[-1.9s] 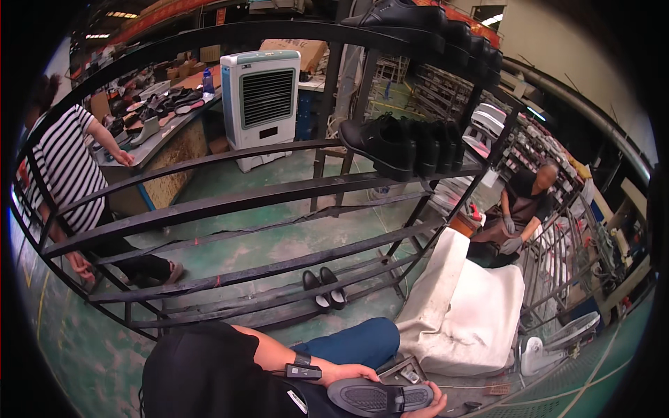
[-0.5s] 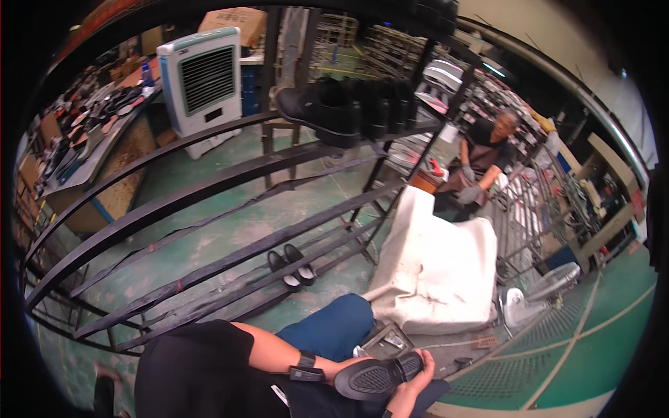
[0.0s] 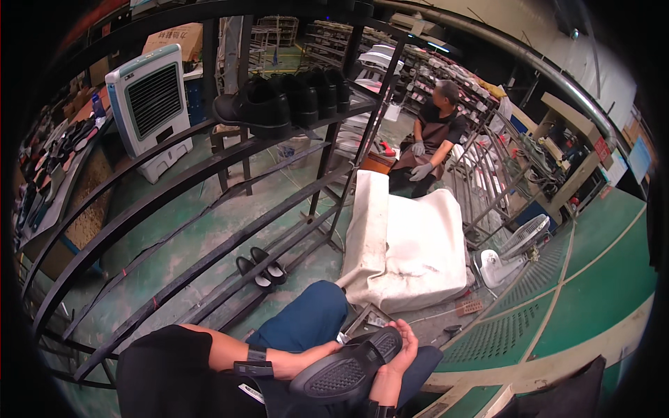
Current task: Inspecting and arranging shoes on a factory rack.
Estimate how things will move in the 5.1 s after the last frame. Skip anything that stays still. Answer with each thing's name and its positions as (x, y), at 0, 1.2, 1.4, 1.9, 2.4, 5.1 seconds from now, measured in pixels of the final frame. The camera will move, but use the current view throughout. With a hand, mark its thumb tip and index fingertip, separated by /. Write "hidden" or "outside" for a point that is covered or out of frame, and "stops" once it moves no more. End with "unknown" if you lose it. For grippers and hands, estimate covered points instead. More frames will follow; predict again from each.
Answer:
black leather shoe: (347, 367) (273, 268) (298, 291) (295, 292) (254, 308) (244, 276)
green shoe last: hidden (436, 242) (401, 239) hidden hidden hidden
left hand: (344, 347)/(352, 360) (265, 304)/(294, 278) (286, 308)/(288, 250) (285, 291)/(284, 289) (259, 309)/(257, 303) (256, 224)/(255, 207)
right hand: (412, 331)/(398, 323) (411, 271)/(410, 268) (362, 287)/(339, 280) (316, 290)/(323, 271) (362, 330)/(360, 323) (396, 408)/(399, 393)

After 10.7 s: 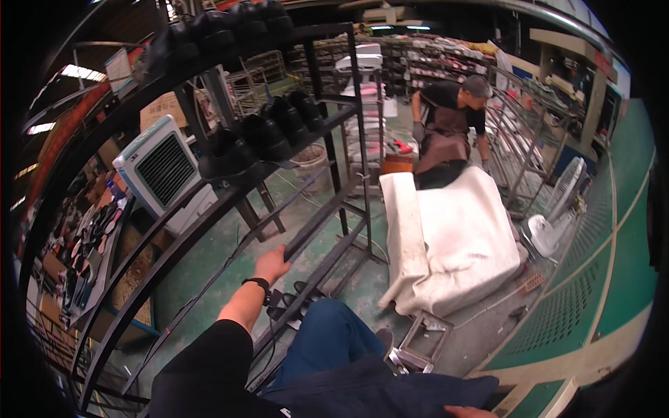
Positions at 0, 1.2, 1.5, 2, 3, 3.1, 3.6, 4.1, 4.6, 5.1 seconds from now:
black leather shoe: (167, 50) (167, 50) (167, 50) (167, 50) (167, 50) (167, 50) (181, 37) (330, 305) (349, 350) (349, 353)
left hand: (285, 264)/(281, 250) (284, 264)/(280, 251) (285, 264)/(280, 251) (286, 262)/(283, 251) (297, 263)/(292, 254) (296, 265)/(292, 256) (299, 261)/(295, 253) (291, 292)/(328, 269) (338, 327)/(349, 314) (340, 331)/(348, 318)
right hand: outside/(450, 409) outside/(455, 403) outside/(454, 403) outside/(457, 403) (384, 195)/(383, 144) (283, 81)/(280, 32) (170, 24)/(184, 6) (363, 347)/(370, 337) (368, 372)/(368, 378) (366, 371)/(367, 379)

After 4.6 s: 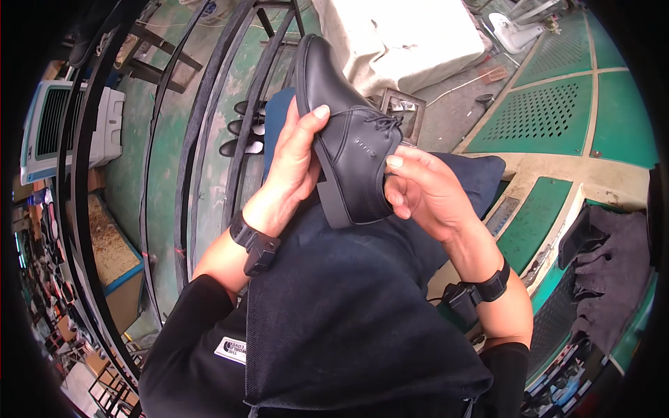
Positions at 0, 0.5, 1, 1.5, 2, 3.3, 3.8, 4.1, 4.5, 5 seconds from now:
black leather shoe: (345, 138) (345, 143) (349, 143) (350, 142) (353, 144) (354, 142) (353, 144) (353, 147) (354, 135) (246, 74)
left hand: (324, 108)/(328, 92) (328, 114)/(328, 99) (337, 118)/(328, 96) (336, 118)/(332, 99) (341, 118)/(340, 103) (345, 122)/(329, 95) (346, 124)/(331, 97) (341, 121)/(335, 103) (325, 109)/(325, 95) (210, 84)/(205, 78)
right hand: (391, 158)/(390, 168) (383, 159)/(386, 170) (381, 167)/(383, 173) (380, 167)/(376, 168) (382, 167)/(377, 168) (384, 164)/(382, 170) (383, 163)/(387, 174) (389, 159)/(392, 173) (388, 150)/(394, 166) (350, 84)/(346, 65)

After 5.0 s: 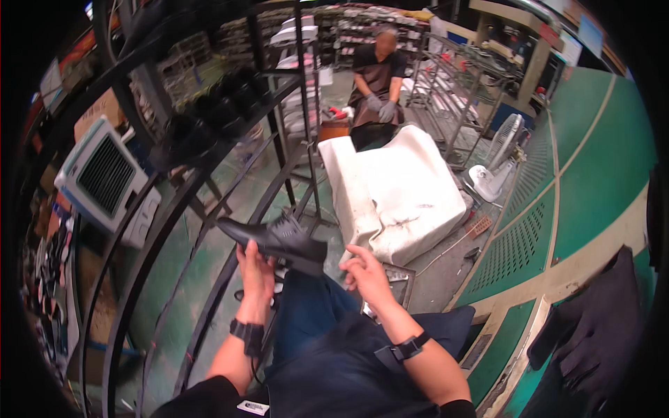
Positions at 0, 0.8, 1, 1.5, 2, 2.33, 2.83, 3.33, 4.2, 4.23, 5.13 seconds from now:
black leather shoe: (276, 241) (233, 239) (229, 238) (240, 238) (256, 239) (295, 229) outside (122, 41) hidden hidden hidden
left hand: (252, 244)/(247, 234) (240, 251)/(203, 246) (243, 251)/(203, 245) (252, 251)/(211, 242) (261, 253)/(220, 240) (257, 233)/(263, 219) (313, 277)/(320, 260) (288, 288)/(295, 278) (321, 259)/(323, 252) (327, 261)/(329, 255) (321, 273)/(325, 267)
right hand: (347, 264)/(346, 248) (270, 277)/(277, 236) (266, 273)/(272, 234) (275, 271)/(279, 231) (312, 263)/(328, 230) (333, 276)/(324, 250) outside (281, 142)/(273, 99) (572, 386)/(578, 388) (568, 390)/(577, 391) (579, 394)/(578, 392)

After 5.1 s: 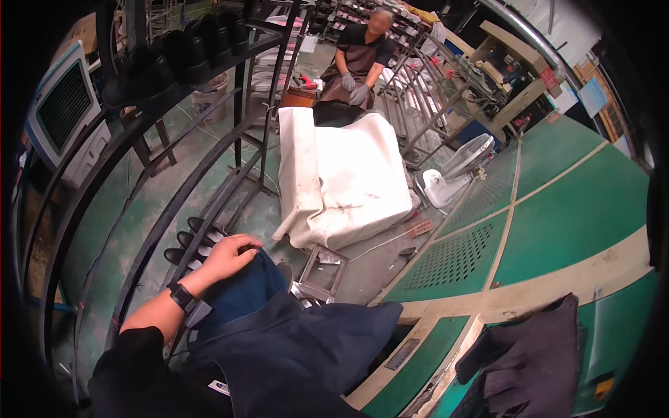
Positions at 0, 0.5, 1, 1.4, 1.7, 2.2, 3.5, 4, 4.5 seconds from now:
black leather shoe: hidden hidden (360, 354) (312, 324) (317, 320) (309, 317) (328, 302) (310, 321) (312, 254)
left hand: (254, 251)/(258, 244) (353, 304)/(365, 297) (363, 353)/(371, 333) (299, 302)/(312, 321) unknown
right hand: (504, 411)/(503, 409) outside/(485, 411) (446, 349)/(431, 330) (358, 293)/(350, 291) (359, 291)/(349, 288) (356, 278)/(344, 277) (373, 263)/(353, 261) (352, 274)/(344, 265) (357, 304)/(322, 290)

